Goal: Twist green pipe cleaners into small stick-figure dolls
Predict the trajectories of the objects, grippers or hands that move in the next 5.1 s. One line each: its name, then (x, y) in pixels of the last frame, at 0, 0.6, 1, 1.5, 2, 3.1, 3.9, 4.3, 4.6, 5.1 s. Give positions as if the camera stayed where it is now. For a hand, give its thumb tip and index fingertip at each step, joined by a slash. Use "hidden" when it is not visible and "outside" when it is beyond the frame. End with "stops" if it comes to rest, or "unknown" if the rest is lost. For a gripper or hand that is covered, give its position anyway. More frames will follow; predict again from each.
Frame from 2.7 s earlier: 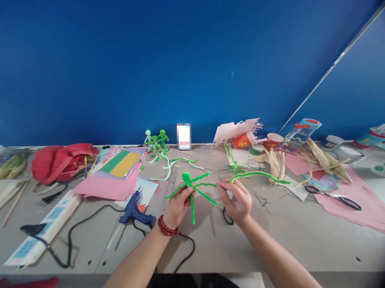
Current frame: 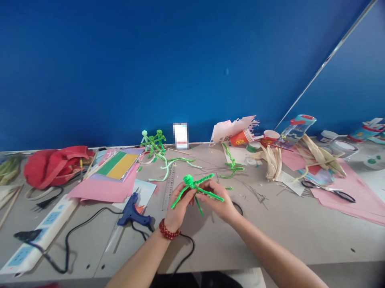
green pipe cleaner doll: (194, 186) (188, 185) (195, 188) (197, 194) (191, 189) (194, 187) (193, 188) (191, 186) (192, 186) (193, 189)
right hand: (198, 194)/(200, 193) (199, 196)/(196, 199) (202, 191)/(200, 193) (203, 196)/(207, 200) (199, 193)/(204, 200) (202, 195)/(199, 196) (204, 193)/(201, 196) (207, 199)/(196, 196) (202, 197)/(197, 195) (203, 193)/(204, 196)

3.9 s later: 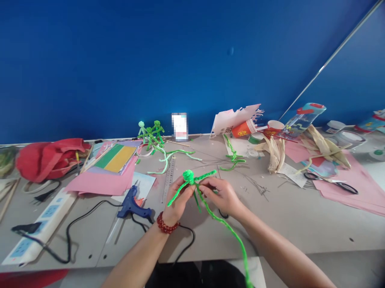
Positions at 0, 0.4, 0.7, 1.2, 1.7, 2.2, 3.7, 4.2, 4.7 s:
green pipe cleaner doll: (193, 181) (191, 179) (192, 179) (193, 182) (195, 185) (193, 180) (155, 165) (145, 165) (132, 164)
left hand: (194, 185)/(194, 186) (192, 183)/(191, 181) (194, 184)/(193, 183) (195, 185)/(196, 187) (197, 188)/(198, 189) (194, 185)/(192, 181) (156, 168)/(159, 173) unknown
right hand: (204, 186)/(201, 189) (208, 193)/(196, 189) (202, 190)/(197, 189) (203, 186)/(204, 189) (202, 185)/(205, 191) (202, 189)/(199, 183) (181, 188)/(180, 188) unknown

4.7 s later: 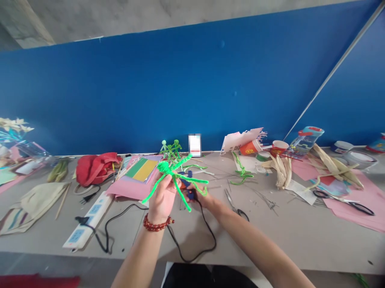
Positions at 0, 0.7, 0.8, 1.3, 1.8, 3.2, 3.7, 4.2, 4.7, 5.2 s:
green pipe cleaner doll: (170, 171) (189, 182) (187, 182) (130, 180) (142, 188) (180, 178) (197, 179) (195, 181) stops
blue hot glue gun: hidden (235, 203) (234, 202) (215, 187) (178, 194) hidden (237, 209) (228, 215) stops
left hand: (170, 176)/(170, 178) (189, 186)/(188, 186) (188, 187)/(187, 186) (132, 182)/(134, 184) (141, 190)/(142, 194) (179, 181)/(178, 180) (198, 183)/(195, 180) (196, 184)/(191, 180) (196, 187)/(191, 180) (196, 187)/(191, 182)

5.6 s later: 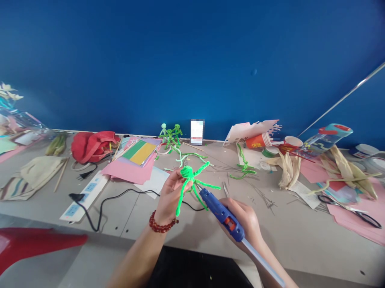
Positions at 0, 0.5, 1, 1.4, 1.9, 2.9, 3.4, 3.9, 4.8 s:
green pipe cleaner doll: (191, 178) (149, 162) (81, 168) (106, 165) (174, 173) (204, 167) (199, 169) (199, 173) (203, 181)
blue hot glue gun: (222, 214) (231, 194) (147, 195) (145, 185) stops
left hand: (190, 183)/(186, 175) (149, 165)/(152, 166) (79, 171)/(82, 173) (105, 170)/(107, 174) (172, 176)/(171, 179) (205, 171)/(204, 169) (202, 171)/(201, 172) (202, 176)/(200, 175) (208, 185)/(208, 185)
right hand: (221, 212)/(218, 211) (218, 199)/(217, 197) (159, 203)/(154, 192) (154, 191)/(154, 181) (188, 193)/(182, 192) (211, 175)/(211, 176) (207, 177)/(205, 179) (215, 183)/(214, 171) (210, 190)/(211, 191)

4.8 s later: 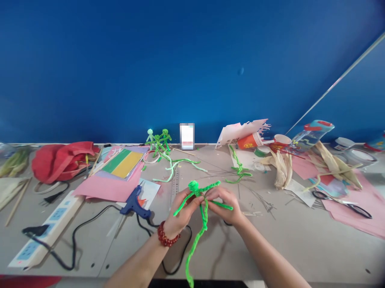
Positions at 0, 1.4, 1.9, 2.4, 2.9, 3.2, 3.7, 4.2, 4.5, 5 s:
green pipe cleaner doll: (198, 192) (197, 191) (195, 191) (192, 193) (189, 184) (192, 186) (193, 189) (195, 196) (195, 194) (197, 193)
left hand: (204, 197)/(203, 196) (201, 197)/(201, 194) (199, 197)/(199, 195) (198, 196)/(199, 197) (193, 189)/(195, 190) (197, 190)/(197, 192) (200, 194)/(199, 193) (201, 198)/(200, 199) (203, 199)/(201, 197) (203, 202)/(201, 194)
right hand: (206, 202)/(208, 204) (213, 198)/(203, 198) (213, 203)/(205, 199) (206, 199)/(205, 202) (215, 196)/(208, 190) (211, 204)/(203, 201) (208, 200)/(203, 199) (207, 198)/(210, 202) (207, 197)/(211, 203) (214, 197)/(207, 197)

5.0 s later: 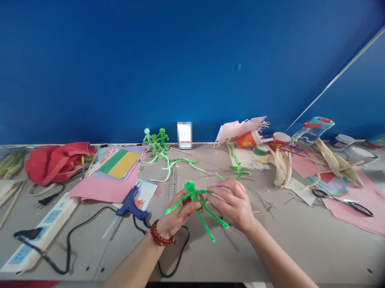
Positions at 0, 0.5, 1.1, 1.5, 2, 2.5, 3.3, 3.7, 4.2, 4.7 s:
green pipe cleaner doll: (194, 194) (190, 195) (185, 199) (184, 191) (186, 193) (190, 200) (191, 195) (195, 195) (191, 195) (185, 195)
left hand: (200, 203)/(198, 194) (200, 203)/(196, 200) (196, 200)/(194, 198) (194, 194)/(192, 194) (198, 196)/(194, 196) (195, 198)/(196, 201) (201, 199)/(196, 197) (205, 203)/(199, 200) (200, 204)/(196, 199) (195, 200)/(190, 195)
right hand: (212, 198)/(204, 197) (210, 204)/(204, 204) (203, 205)/(204, 208) (207, 200)/(203, 189) (210, 202)/(205, 201) (208, 203)/(206, 204) (216, 204)/(213, 204) (214, 200)/(204, 200) (212, 205)/(207, 204) (210, 203)/(205, 205)

